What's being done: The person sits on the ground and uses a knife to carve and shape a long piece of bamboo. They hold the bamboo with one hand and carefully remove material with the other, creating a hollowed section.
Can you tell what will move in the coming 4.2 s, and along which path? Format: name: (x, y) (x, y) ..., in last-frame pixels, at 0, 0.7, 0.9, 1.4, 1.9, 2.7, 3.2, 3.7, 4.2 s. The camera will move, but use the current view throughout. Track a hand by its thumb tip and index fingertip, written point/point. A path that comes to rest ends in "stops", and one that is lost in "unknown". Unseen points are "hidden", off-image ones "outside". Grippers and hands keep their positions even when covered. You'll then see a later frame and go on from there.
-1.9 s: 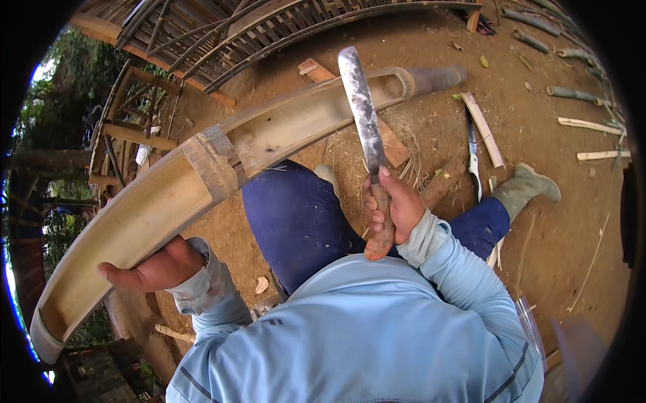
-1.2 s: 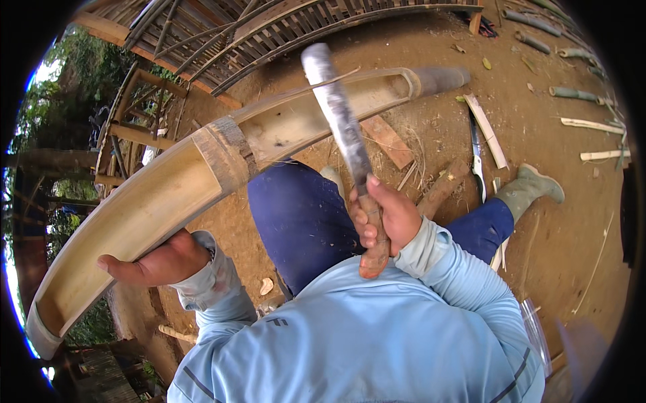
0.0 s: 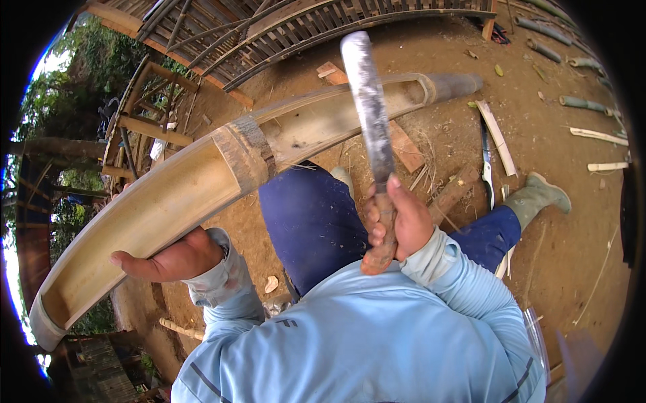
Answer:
long hollowed bamboo pole: (243, 154) (238, 161) (235, 164) (232, 178) (232, 200) (246, 219) (273, 210) (312, 231) (321, 225)
machete with wooden handle: (378, 156) (453, 180) (444, 192) (446, 175) (439, 158) (448, 157) stops
left hand: (113, 261)/(113, 203) (122, 255)/(125, 204) (126, 248)/(131, 205) (142, 241)/(152, 210) (156, 255)/(167, 229) (186, 264)/(217, 255) (253, 243)/(219, 168) (276, 269)/(278, 230) (327, 196)/(319, 149)
right hand: (394, 173)/(371, 192) (442, 181)/(439, 185) (433, 201)/(434, 202) (449, 188)/(454, 178) (451, 169)/(452, 163) (406, 149)/(396, 155) (370, 156)/(380, 139) (388, 141)/(395, 127) (393, 139)/(396, 138)

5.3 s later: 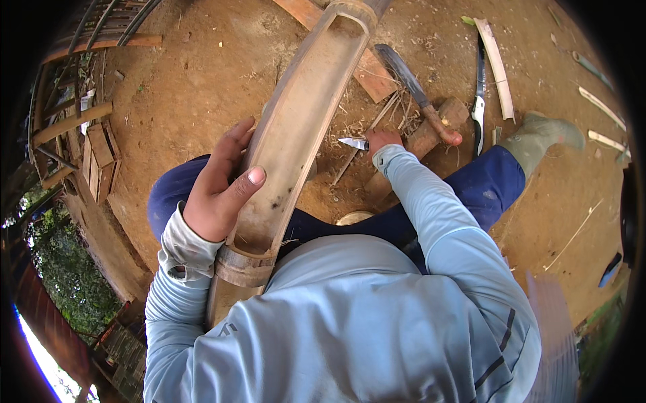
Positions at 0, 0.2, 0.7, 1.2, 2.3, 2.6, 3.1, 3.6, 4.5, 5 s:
long hollowed bamboo pole: (244, 264) (241, 266) (250, 260) (263, 289) (249, 274) (250, 271) (273, 248) (278, 238) (281, 236) (291, 223)
small black-handled knife: (360, 144) (368, 131) (416, 117) (362, 208) (372, 202) (384, 193) (374, 185) (360, 176) (346, 194) (379, 138)
left hand: (264, 171)/(252, 126) (264, 172)/(249, 124) (283, 182)/(268, 123) (306, 238)/(283, 159) (269, 195)/(244, 135) (279, 205)/(266, 140) (297, 185)/(284, 120) (292, 191)/(278, 125) (313, 187)/(282, 125) (338, 169)/(308, 107)
right hand: (371, 151)/(373, 135) (367, 140)/(370, 129) (407, 120)/(408, 112) (355, 224)/(360, 199) (370, 218)/(375, 185) (373, 204)/(389, 176) (381, 189)/(377, 163) (364, 180)/(361, 156) (333, 204)/(338, 157) (359, 141)/(372, 124)

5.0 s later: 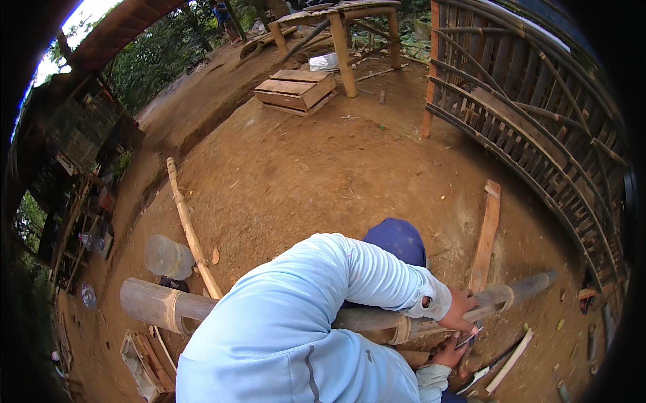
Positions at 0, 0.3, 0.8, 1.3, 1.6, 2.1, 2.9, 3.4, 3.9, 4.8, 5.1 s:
left hand: (470, 333)/(474, 301) (470, 337)/(485, 303) (464, 337)/(482, 308) (466, 337)/(482, 307) (466, 338)/(482, 308) (467, 340)/(484, 308) (466, 339)/(485, 308) (467, 338)/(480, 309) (469, 334)/(486, 302) (467, 338)/(485, 306) (465, 343)/(481, 322)

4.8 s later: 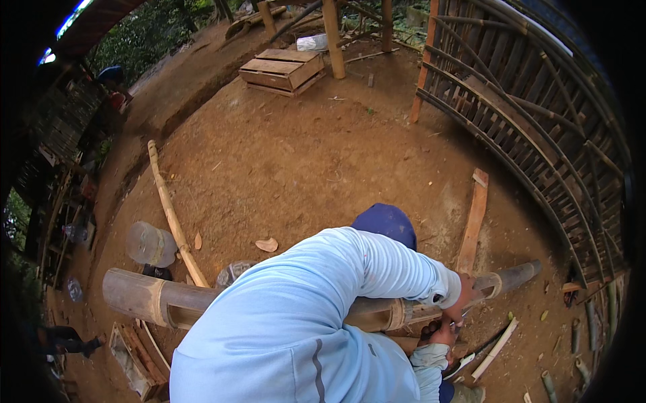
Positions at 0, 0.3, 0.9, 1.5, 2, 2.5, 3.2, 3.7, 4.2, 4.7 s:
small black-handled knife: (448, 324) (441, 324) (438, 322) (437, 323) (467, 328) (473, 321) (469, 320) (457, 319) stops
left hand: (456, 323)/(473, 291) (454, 328)/(469, 307) (449, 327)/(464, 307) (449, 328)/(463, 308) (461, 325)/(473, 305) (480, 320)/(480, 312) (479, 314)/(474, 310) (484, 308)/(480, 305) (486, 305)/(484, 302) (480, 310)/(486, 302)
right hand: (448, 312)/(447, 317) (446, 315)/(441, 320) (446, 314)/(437, 319) (444, 313)/(436, 318) (472, 325)/(470, 319) (480, 321)/(477, 311) (472, 316)/(467, 312) (461, 309)/(460, 307) (456, 310)/(457, 308) (455, 310)/(456, 307)

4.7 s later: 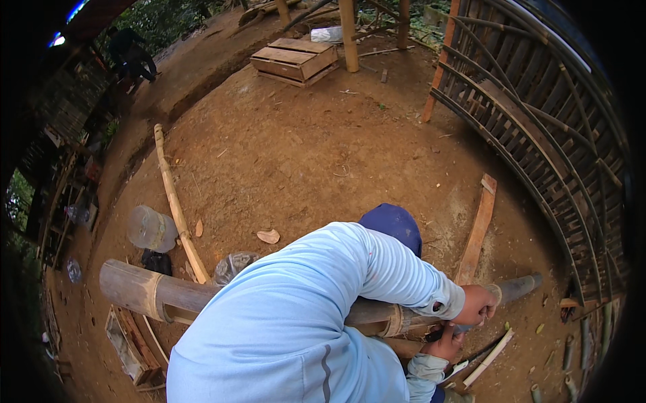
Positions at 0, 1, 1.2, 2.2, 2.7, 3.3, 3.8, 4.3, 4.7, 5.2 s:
small black-handled knife: (451, 330) (455, 327) (460, 328) (464, 329) (462, 329) (462, 329) (465, 327) (472, 326) (469, 330) (467, 335)
left hand: (478, 323)/(485, 315) (489, 312)/(494, 305) (497, 311)/(500, 299) (484, 326)/(478, 321) (480, 328)/(484, 323) (480, 328)/(485, 322) (483, 325)/(488, 319) (485, 326)/(488, 322) (484, 333)/(491, 329) (492, 339)/(479, 330)
right hand: (453, 320)/(455, 317) (455, 319)/(455, 317) (459, 321)/(461, 316) (467, 323)/(470, 315) (464, 324)/(465, 318) (464, 324)/(466, 318) (464, 325)/(468, 315) (484, 331)/(475, 315) (484, 334)/(469, 319) (477, 338)/(463, 327)

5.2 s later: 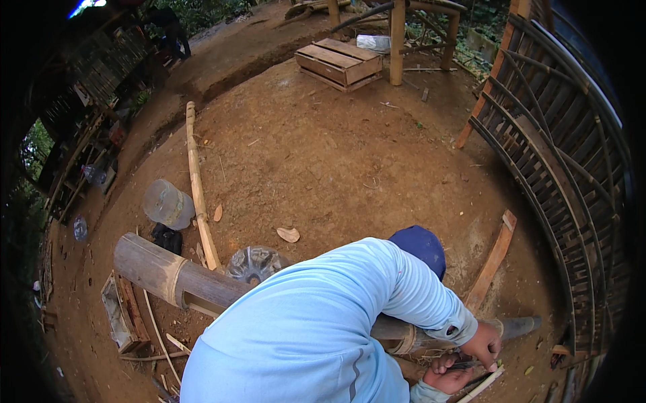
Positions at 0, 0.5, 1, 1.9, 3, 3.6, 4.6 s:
small black-handled knife: (465, 364) (464, 361) (465, 363) (451, 359) (467, 355) (470, 355) (466, 361)
left hand: (489, 371)/(478, 361) (510, 354)/(495, 357) (501, 363)/(482, 362) (521, 331)/(511, 335) (496, 348)/(498, 345) (500, 342)/(504, 338) (496, 351)/(499, 344)
right hand: (474, 368)/(464, 356) (471, 363)/(461, 354) (473, 364)/(464, 354) (458, 358)/(448, 353) (468, 362)/(459, 354) (473, 363)/(462, 356) (471, 364)/(464, 350)

